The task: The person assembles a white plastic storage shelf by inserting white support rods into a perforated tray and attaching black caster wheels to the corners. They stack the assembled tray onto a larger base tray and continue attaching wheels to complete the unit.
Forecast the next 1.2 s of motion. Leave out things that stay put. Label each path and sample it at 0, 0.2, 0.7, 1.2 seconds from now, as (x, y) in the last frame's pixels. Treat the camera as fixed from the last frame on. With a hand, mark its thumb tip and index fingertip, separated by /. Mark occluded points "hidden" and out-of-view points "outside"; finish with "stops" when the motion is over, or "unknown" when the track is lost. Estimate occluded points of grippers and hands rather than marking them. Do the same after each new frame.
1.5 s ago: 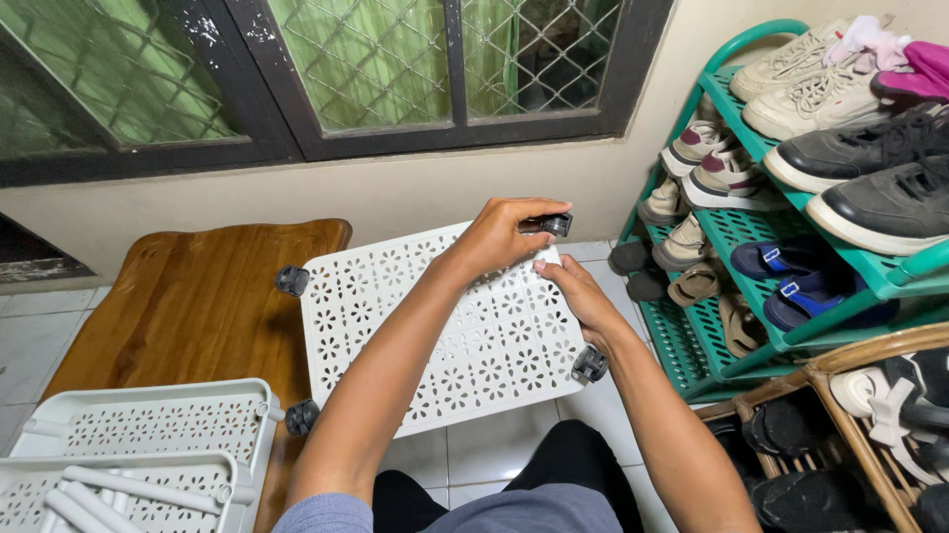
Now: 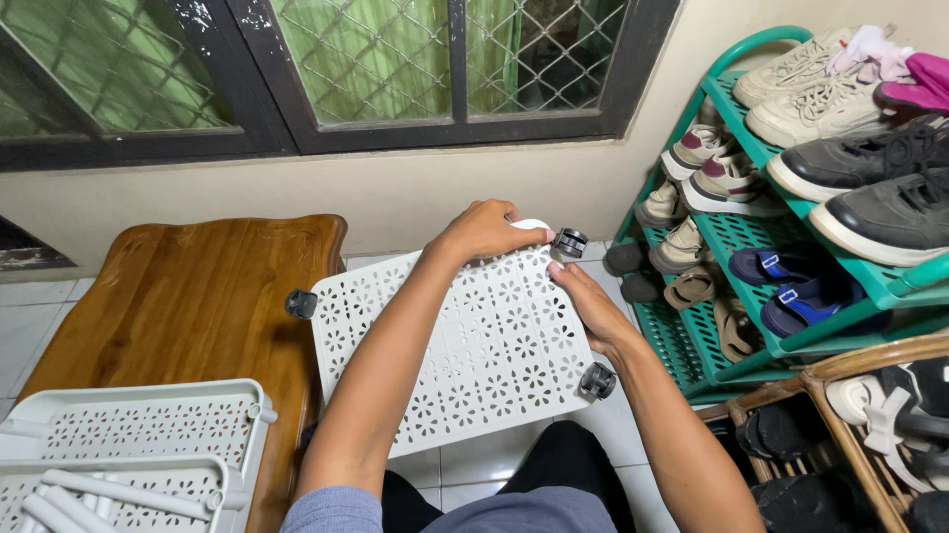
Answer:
left hand: (548, 241)/(513, 224) (546, 242)/(512, 226) (546, 244)/(512, 226) (552, 234)/(520, 242)
right hand: (554, 267)/(542, 267) (576, 254)/(533, 270) stops

